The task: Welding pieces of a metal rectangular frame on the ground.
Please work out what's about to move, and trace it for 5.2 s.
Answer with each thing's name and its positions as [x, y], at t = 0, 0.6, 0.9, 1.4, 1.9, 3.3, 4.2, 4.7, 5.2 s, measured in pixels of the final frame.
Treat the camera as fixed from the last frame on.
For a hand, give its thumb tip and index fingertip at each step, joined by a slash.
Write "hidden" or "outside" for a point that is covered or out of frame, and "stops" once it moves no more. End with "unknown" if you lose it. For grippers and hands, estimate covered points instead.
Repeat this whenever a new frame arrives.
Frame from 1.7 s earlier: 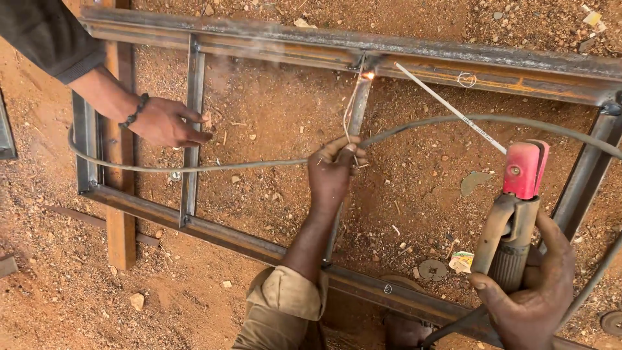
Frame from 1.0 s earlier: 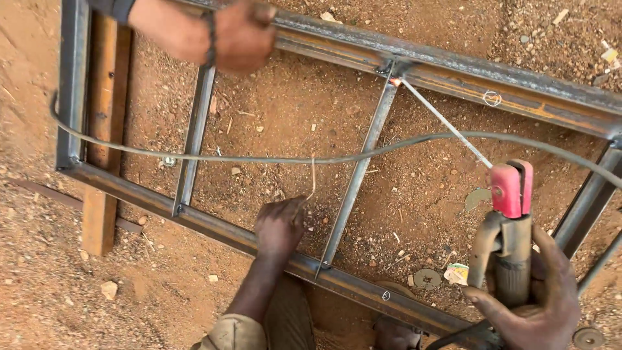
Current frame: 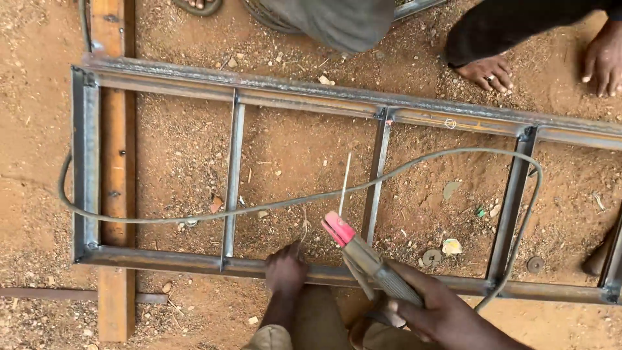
red-tipped welding electrode holder with rod: [367, 260] [364, 211] [357, 215] [362, 207] [361, 202] [414, 212] [382, 190] [377, 190] [371, 192]
thin bent welding rod: [305, 227] [312, 231] [314, 231] [316, 233] [316, 230] [317, 233] stops
left hand: [297, 252]/[299, 244] [303, 254]/[303, 249] [304, 255]/[305, 253] [302, 253]/[306, 250] [304, 251]/[305, 246] [305, 251]/[306, 245] [309, 251]/[308, 248] [308, 254]/[310, 253] [310, 252]/[311, 246]
right hand: [391, 308]/[385, 266] [377, 241]/[384, 205] [376, 246]/[380, 209] [377, 240]/[383, 206] [374, 236]/[381, 204] [438, 252]/[439, 215] [387, 224]/[395, 202] [380, 228]/[392, 204] [376, 225]/[389, 204]

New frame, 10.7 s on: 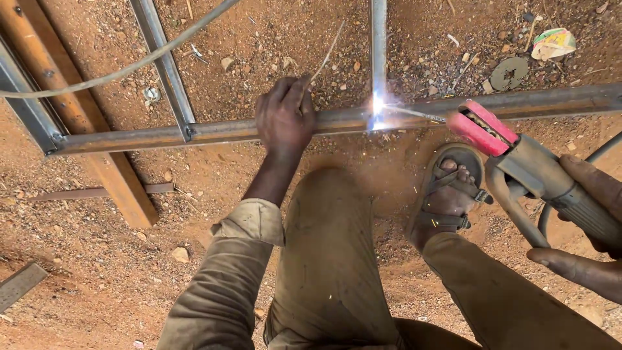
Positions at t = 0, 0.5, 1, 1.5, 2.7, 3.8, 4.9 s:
red-tipped welding electrode holder with rod: [539, 173] [526, 166] [507, 160] [516, 165] [516, 172] [517, 174] [525, 164]
right hand: [538, 259]/[575, 167] [515, 245]/[553, 153] [497, 232]/[532, 147] [510, 241]/[533, 157] [512, 247]/[527, 161] [515, 242]/[540, 171] [522, 225]/[554, 160]

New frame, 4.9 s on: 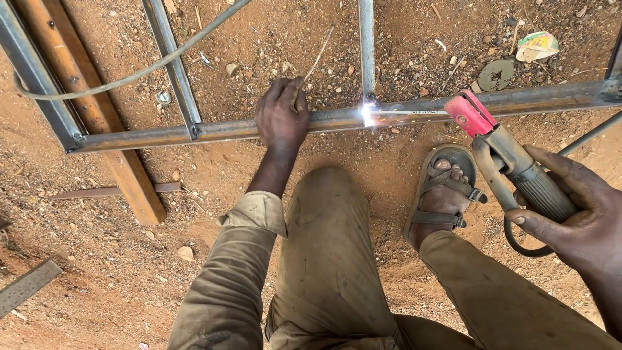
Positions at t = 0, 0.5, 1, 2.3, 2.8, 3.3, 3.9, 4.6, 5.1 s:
red-tipped welding electrode holder with rod: [509, 157] [505, 161] [484, 125] [364, 128] [370, 120] [504, 118] [503, 126] [500, 121] [500, 116]
thin bent welding rod: [317, 60] [314, 61] [319, 56] [310, 60] [307, 58] [301, 56] [288, 69] stops
left hand: [299, 89]/[299, 81] [298, 88]/[299, 80] [296, 87]/[296, 72] [297, 91]/[293, 76] [296, 92]/[290, 76] [289, 91]/[286, 79] [282, 101]/[282, 90] [279, 105]/[279, 95] [278, 104]/[278, 95]
right hand: [508, 215]/[535, 153] [502, 224]/[529, 154] [486, 206]/[494, 98] [385, 192]/[371, 108] [396, 181]/[382, 95] [461, 113]/[462, 108] [458, 60]/[453, 66] [500, 109]/[488, 102] unknown

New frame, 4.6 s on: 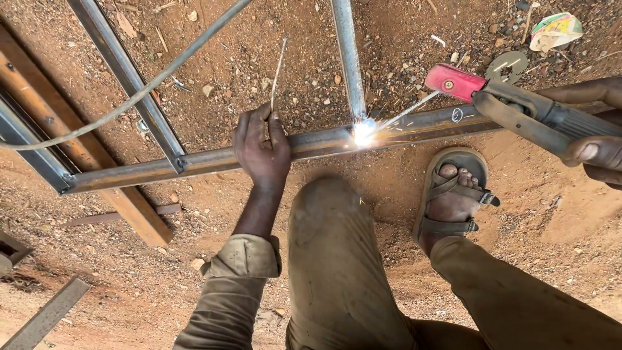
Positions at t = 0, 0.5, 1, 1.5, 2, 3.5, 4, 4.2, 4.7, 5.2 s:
red-tipped welding electrode holder with rod: [525, 107] [526, 106] [528, 106] [514, 105] [510, 109] hidden hidden hidden [422, 58] [427, 49]
thin bent welding rod: [276, 78] [275, 79] [273, 80] [274, 82] [274, 82] [269, 76] [263, 74] [261, 76] [269, 85] [271, 85]
left hand: [272, 116]/[271, 106] [271, 116]/[270, 106] [270, 117]/[268, 108] [271, 121]/[268, 112] [270, 120]/[269, 113] [271, 118]/[265, 106] [269, 115]/[257, 103] [265, 120]/[254, 109] [273, 121]/[261, 111] [276, 122]/[261, 112]

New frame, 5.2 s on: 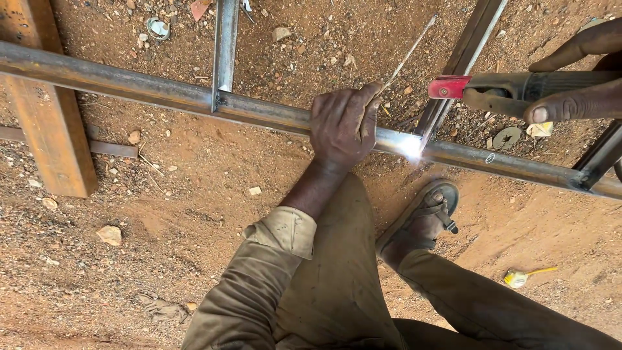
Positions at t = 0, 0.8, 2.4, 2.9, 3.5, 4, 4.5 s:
red-tipped welding electrode holder with rod: [510, 90] [512, 104] hidden hidden outside outside outside
thin bent welding rod: [403, 60] [399, 60] [384, 8] [367, 44] [363, 35] [367, 36] [371, 38]
left hand: [375, 99]/[376, 83] [364, 98]/[361, 83] [368, 71]/[362, 40] [355, 96]/[349, 70] [345, 86]/[342, 60] [353, 85]/[345, 63] [348, 99]/[337, 87]
right hand: [532, 122]/[542, 74] [534, 141]/[543, 87] unknown

